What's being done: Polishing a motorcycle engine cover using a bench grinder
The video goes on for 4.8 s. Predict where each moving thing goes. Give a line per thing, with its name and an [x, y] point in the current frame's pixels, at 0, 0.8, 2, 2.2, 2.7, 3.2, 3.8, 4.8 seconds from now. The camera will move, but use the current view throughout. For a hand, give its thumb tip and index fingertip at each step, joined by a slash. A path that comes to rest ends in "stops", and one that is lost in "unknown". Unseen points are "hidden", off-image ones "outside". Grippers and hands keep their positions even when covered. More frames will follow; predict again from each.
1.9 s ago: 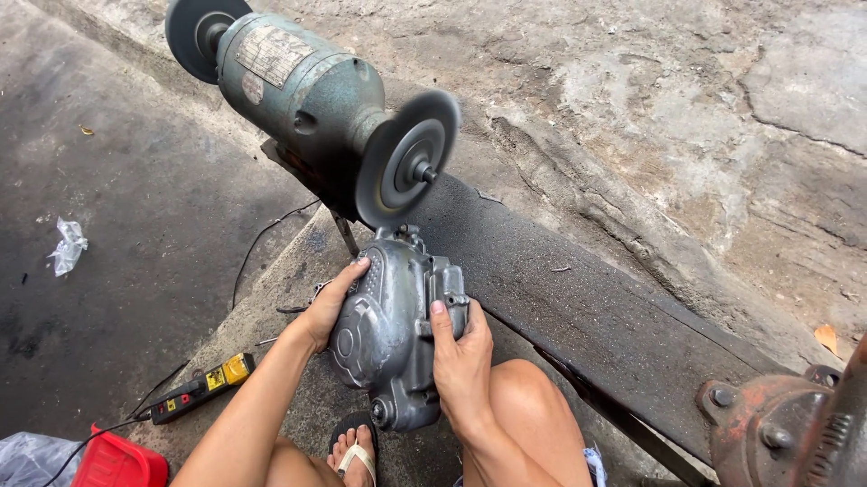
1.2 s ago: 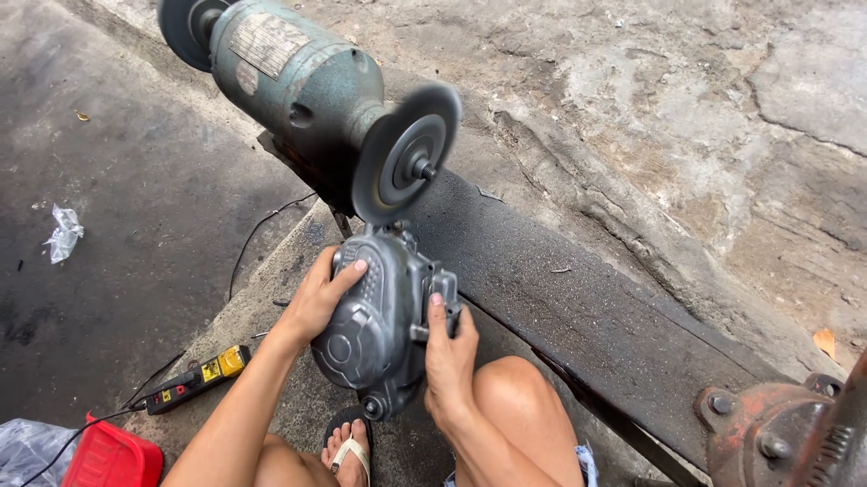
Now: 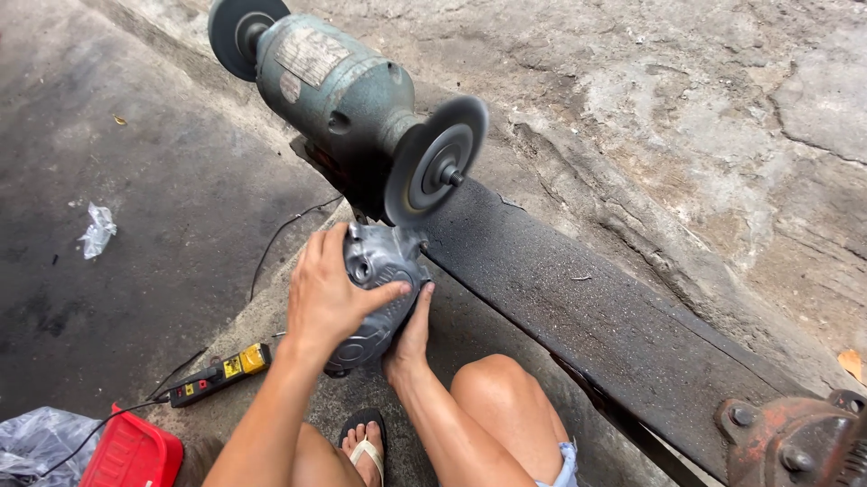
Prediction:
gray metal Yamaha engine cover: [378, 295] [338, 276] [388, 317] [382, 309] [385, 300] [375, 300] [382, 295] [382, 291]
left hand: [402, 291]/[346, 227] [406, 273]/[357, 208] [368, 252]/[359, 278] [374, 256]/[363, 255] [350, 260]/[344, 250] [332, 253]/[338, 263] [349, 245]/[354, 259] [350, 241]/[352, 253]
right hand: [437, 271]/[394, 278] [388, 249]/[352, 275] [456, 271]/[447, 274] [446, 265]/[438, 268] [445, 273]/[431, 269] [438, 276]/[430, 257] [444, 264]/[437, 246] [439, 272]/[438, 258]

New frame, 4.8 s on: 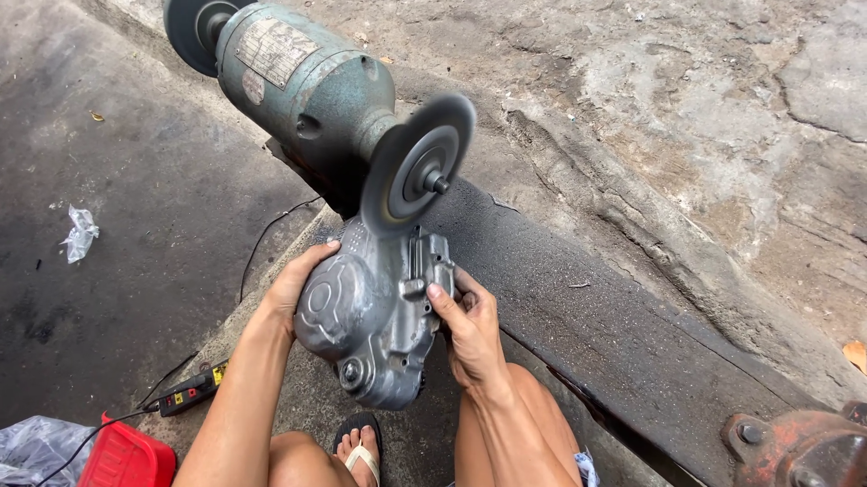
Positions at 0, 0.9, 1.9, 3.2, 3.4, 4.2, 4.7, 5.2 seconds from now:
gray metal Yamaha engine cover: [371, 306] [378, 300] [377, 336] [337, 373] [357, 352] [380, 307] [376, 314] [383, 311]
left hand: [336, 250]/[340, 261] [339, 247]/[341, 261] [317, 314]/[306, 264] [270, 403]/[281, 384] [313, 369]/[315, 364] [349, 298]/[340, 299] [325, 320]/[322, 313] [344, 299]/[337, 304]
right hand: [432, 289]/[431, 269] [429, 276]/[434, 260] [453, 293]/[430, 314] [448, 348]/[386, 331] [449, 330]/[391, 319] [463, 296]/[405, 289] [466, 304]/[413, 294] [470, 303]/[408, 292]

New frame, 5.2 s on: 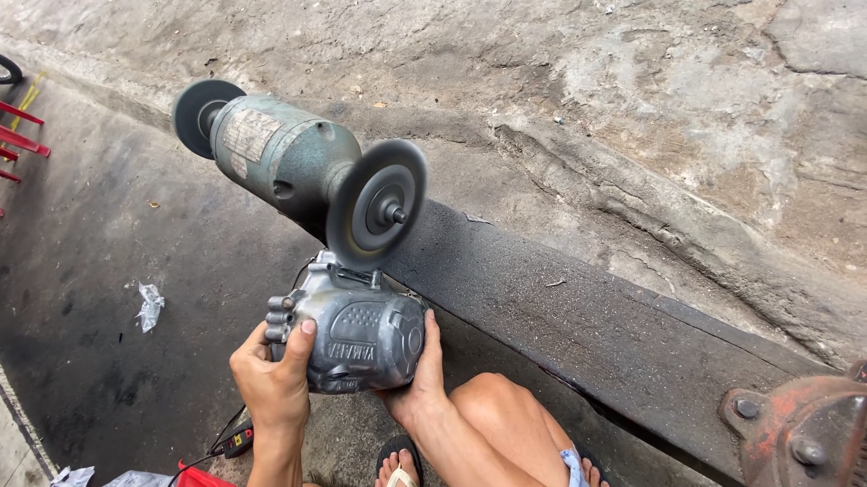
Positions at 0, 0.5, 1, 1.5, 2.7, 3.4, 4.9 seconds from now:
left hand: [305, 324]/[307, 329] [303, 332]/[305, 325] [309, 332]/[307, 336] [334, 321]/[324, 314] [271, 298]/[285, 311] [266, 298]/[284, 301] [297, 295]/[308, 304]
right hand: [434, 312]/[383, 310] [437, 315]/[390, 310] [427, 328]/[376, 327] [426, 339]/[375, 341] [389, 375]/[438, 345] [374, 370]/[418, 346] [379, 346]/[443, 313]

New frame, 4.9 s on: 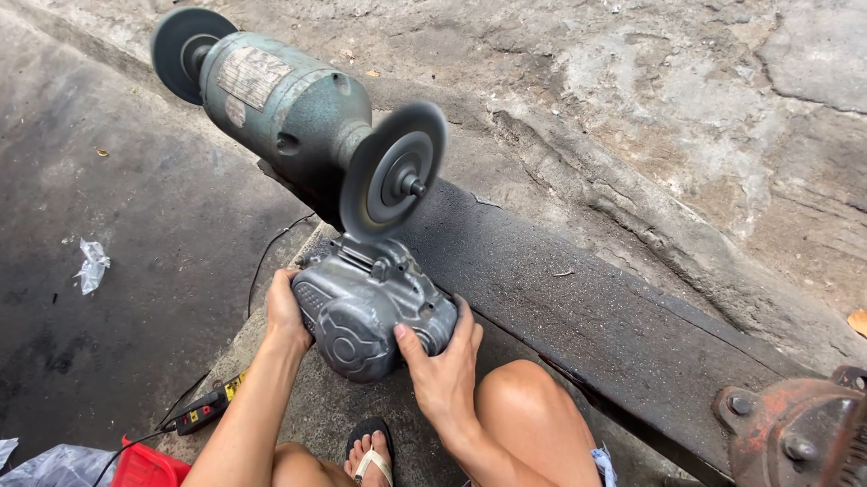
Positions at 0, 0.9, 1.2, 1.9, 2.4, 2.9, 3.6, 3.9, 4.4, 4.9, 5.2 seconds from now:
gray metal Yamaha engine cover: [368, 306] [351, 292] [353, 289] [341, 314] [347, 356] [352, 345] [320, 307] [325, 294] [337, 289] [337, 301] [338, 284]
left hand: [296, 269]/[307, 279] [265, 270]/[284, 273] [265, 264]/[285, 268] [246, 275]/[276, 245] [291, 332]/[280, 308] [295, 306]/[265, 318] [244, 278]/[223, 296] [266, 256]/[241, 279] [278, 241]/[256, 272] [298, 271]/[267, 244] [265, 247]/[246, 213]
right hand: [399, 329]/[460, 300] [385, 308]/[441, 278] [392, 308]/[441, 280] [375, 369]/[439, 303] [406, 365]/[434, 298] [416, 330]/[440, 287] [402, 272]/[371, 275] [402, 268]/[370, 271] [406, 265]/[375, 266] [409, 272]/[376, 269] [410, 258]/[379, 255]

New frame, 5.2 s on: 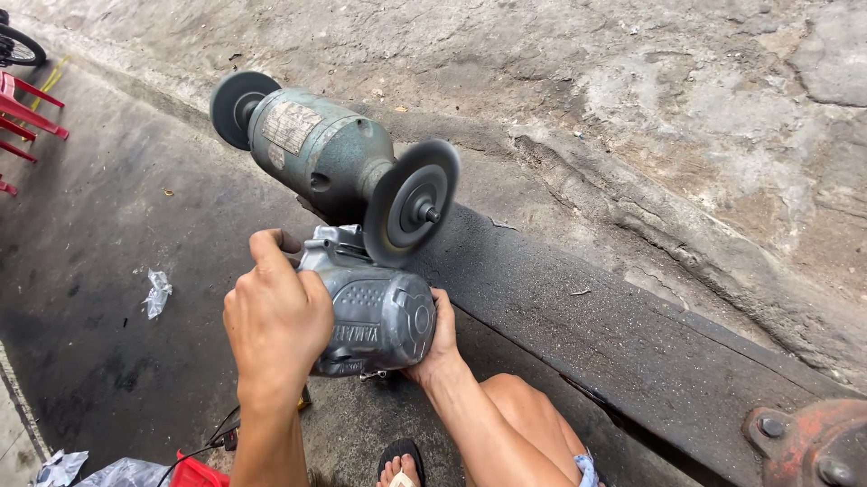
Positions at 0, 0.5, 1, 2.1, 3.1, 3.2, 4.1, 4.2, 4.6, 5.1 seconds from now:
gray metal Yamaha engine cover: [360, 306] [371, 306] [366, 302] [365, 314] [378, 316] [372, 316] [363, 333] [365, 326] [368, 321] [360, 325]
left hand: [293, 274]/[277, 245] [304, 277]/[297, 258] [287, 282]/[286, 263] [302, 276]/[292, 256] [340, 258]/[336, 238] [330, 269]/[325, 244] [331, 375]/[283, 281] [338, 368]/[291, 279] [356, 319]/[300, 288] [367, 334]/[282, 296]
right hand: [428, 280]/[401, 278] [436, 289]/[406, 285] [441, 284]/[411, 278] [423, 303]/[396, 291] [417, 316]/[389, 302] [417, 316]/[389, 302] [400, 350]/[449, 288] [407, 338]/[452, 284] [421, 316]/[433, 294] [429, 321]/[405, 305]

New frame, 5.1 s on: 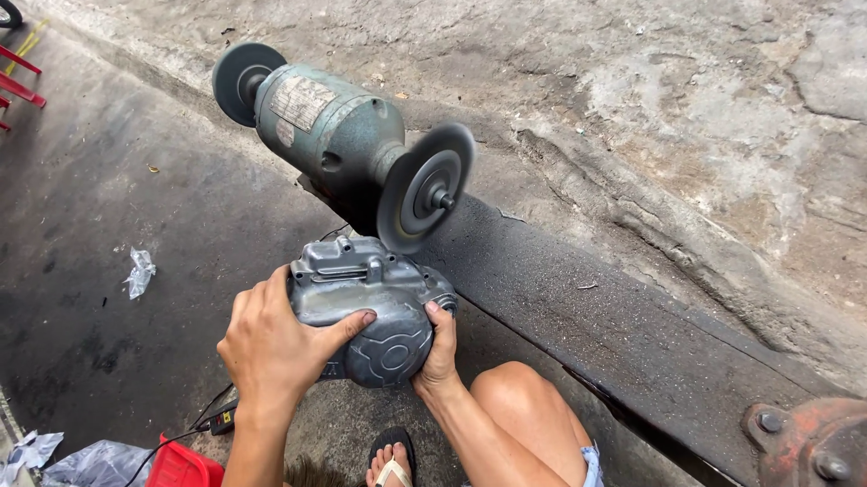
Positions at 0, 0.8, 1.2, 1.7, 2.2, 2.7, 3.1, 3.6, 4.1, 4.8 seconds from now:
gray metal Yamaha engine cover: [366, 308] [348, 302] [365, 300] [361, 293] [353, 300] [355, 289] [337, 282] [345, 267] [334, 279] [287, 395]
left hand: [374, 317]/[288, 277] [350, 329]/[262, 278] [341, 306]/[302, 267] [332, 289]/[303, 262] [334, 276]/[298, 285] [333, 263]/[299, 269] [357, 262]/[253, 277] [374, 248]/[283, 251] [358, 271]/[251, 243] outside/[218, 437]
right hand: [434, 307]/[408, 291] [415, 305]/[406, 257] [386, 296]/[439, 267] [392, 285]/[431, 257] [417, 274]/[421, 259] [421, 272]/[426, 259] [418, 286]/[387, 282] [424, 282]/[397, 274] [413, 297]/[391, 283] outside/[415, 334]

